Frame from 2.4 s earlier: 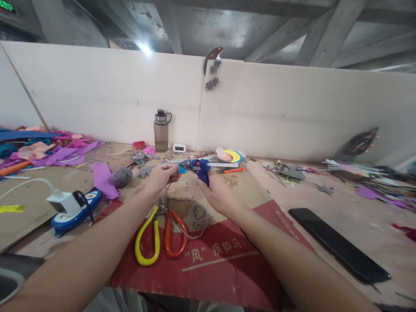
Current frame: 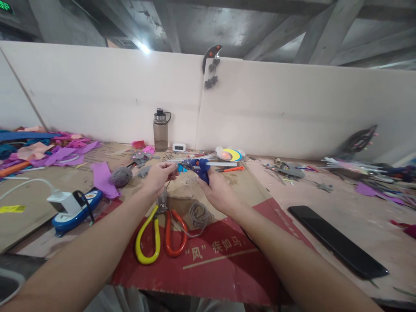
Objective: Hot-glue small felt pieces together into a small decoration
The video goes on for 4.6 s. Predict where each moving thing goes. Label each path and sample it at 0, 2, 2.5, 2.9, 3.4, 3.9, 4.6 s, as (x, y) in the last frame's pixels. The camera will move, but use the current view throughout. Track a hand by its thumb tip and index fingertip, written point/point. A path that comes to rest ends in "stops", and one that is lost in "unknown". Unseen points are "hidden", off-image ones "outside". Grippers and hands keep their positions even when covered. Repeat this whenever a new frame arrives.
blue hot glue gun: (201, 166) (216, 180) (223, 178) stops
small blue and gray felt star: (181, 168) (182, 166) (193, 170) (193, 170) (194, 172) (194, 174) (197, 176)
left hand: (180, 165)/(178, 168) (181, 166)/(182, 166) (190, 172)/(190, 171) (194, 169)/(193, 169) (194, 170)/(193, 171) (194, 172)/(195, 174) (196, 174)/(197, 175)
right hand: (199, 178)/(198, 169) (215, 171)/(218, 175) (195, 175)/(200, 172) (198, 173)/(198, 175) (197, 172)/(200, 178) (198, 172)/(202, 178) (200, 172)/(200, 174)

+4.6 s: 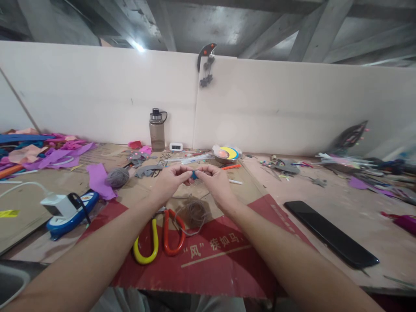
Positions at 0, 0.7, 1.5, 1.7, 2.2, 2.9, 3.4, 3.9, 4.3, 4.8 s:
small blue and gray felt star: (194, 175) (196, 174) (195, 175) (194, 174) (199, 170) (201, 169) (201, 169) (199, 171) (194, 175) (193, 176)
left hand: (192, 173)/(194, 174) (197, 179)/(195, 184) (197, 181)/(195, 187) (197, 179)/(195, 186) (190, 181)/(184, 181) (182, 176)/(171, 178) (181, 176)/(171, 178) unknown
right hand: (197, 171)/(197, 173) (198, 170)/(200, 174) (196, 171)/(199, 176) (197, 170)/(199, 175) (202, 165)/(205, 170) (203, 165)/(206, 170) (203, 165)/(206, 170) (201, 167)/(204, 172) (196, 172)/(197, 174) (195, 175)/(195, 176)

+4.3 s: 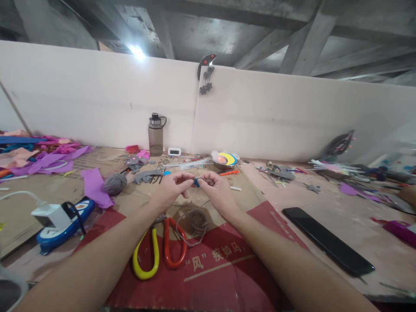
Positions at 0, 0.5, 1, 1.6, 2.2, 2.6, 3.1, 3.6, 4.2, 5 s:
small blue and gray felt star: (196, 182) (195, 184) (194, 182) (196, 183) (191, 180) (163, 163) (158, 164) (174, 171) (148, 157) (188, 171)
left hand: (194, 181)/(195, 179) (195, 181)/(194, 182) (194, 179)/(192, 180) (197, 182)/(195, 180) (190, 177)/(188, 178) (163, 162)/(161, 163) (159, 160)/(157, 163) (174, 167)/(171, 169) (145, 155)/(144, 155) (184, 167)/(183, 168)
right hand: (198, 179)/(199, 181) (197, 182)/(197, 183) (196, 182)/(196, 180) (199, 180)/(199, 182) (195, 182)/(195, 181) (197, 174)/(193, 180) (192, 189)/(187, 198) (229, 160)/(235, 155) (202, 217)/(193, 200) (183, 207)/(185, 177)

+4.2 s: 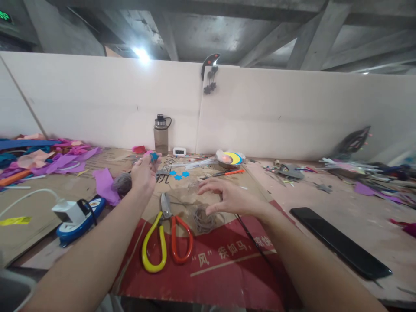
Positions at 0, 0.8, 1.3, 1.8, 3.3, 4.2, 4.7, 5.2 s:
small blue and gray felt star: (154, 157) (193, 171) (179, 164) (168, 166) (188, 173) (178, 173) (178, 171) (188, 150)
left hand: (151, 155)/(150, 155) (190, 166)/(188, 168) (178, 161)/(175, 163) (167, 163)/(166, 164) (185, 176)/(184, 175) (176, 174)/(176, 174) (176, 171)/(177, 172) (189, 147)/(188, 150)
right hand: (207, 215)/(199, 199) (189, 205)/(191, 176) (190, 202)/(185, 213) (188, 215)/(188, 227) (190, 207)/(186, 209) unknown

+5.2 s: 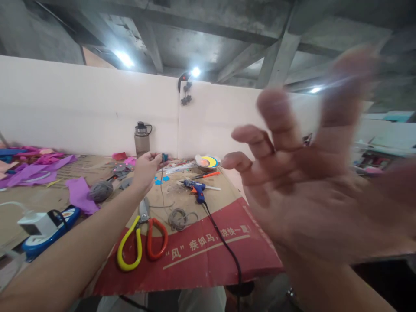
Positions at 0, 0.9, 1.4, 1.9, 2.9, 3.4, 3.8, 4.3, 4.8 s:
blue hot glue gun: (197, 188) (197, 188) (197, 188) (194, 186) (185, 171) stops
small blue and gray felt star: (164, 158) (170, 176) (161, 170) (157, 169) (163, 170) stops
loose gray yarn strand: (179, 218) (174, 218) (172, 225) (176, 218) stops
left hand: (164, 155)/(163, 157) (167, 175)/(168, 174) (160, 168)/(156, 172) (155, 166)/(155, 169) (161, 169)/(159, 172) stops
right hand: (312, 171)/(283, 137) (169, 183)/(173, 178) (164, 211)/(162, 212) (196, 193)/(199, 193) (182, 184)/(181, 175) stops

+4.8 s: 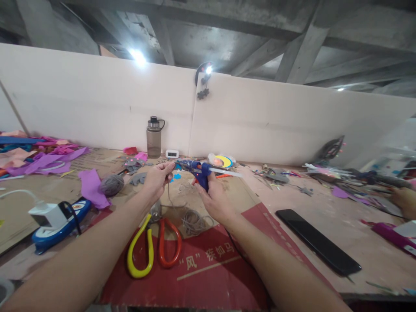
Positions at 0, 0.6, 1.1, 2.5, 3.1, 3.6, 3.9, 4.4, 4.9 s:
blue hot glue gun: (202, 170) (200, 170) (202, 169) (199, 170) (200, 170) (210, 165) (210, 178) (206, 182) (200, 187)
small blue and gray felt star: (177, 166) (178, 166) (177, 165) (178, 167) (178, 167) (175, 166) (181, 167) (194, 176) (194, 173)
left hand: (176, 163)/(174, 166) (176, 164)/(175, 168) (175, 163)/(173, 166) (176, 164)/(174, 169) (177, 164)/(175, 168) (173, 163)/(171, 167) (177, 165)/(177, 166) (192, 178)/(194, 178) (193, 172)/(191, 173)
right hand: (198, 183)/(197, 174) (198, 184)/(196, 172) (198, 183)/(197, 171) (198, 184)/(196, 170) (198, 184)/(197, 172) (207, 176)/(204, 172) (208, 183)/(212, 187) (195, 181)/(201, 175) (197, 177)/(198, 178)

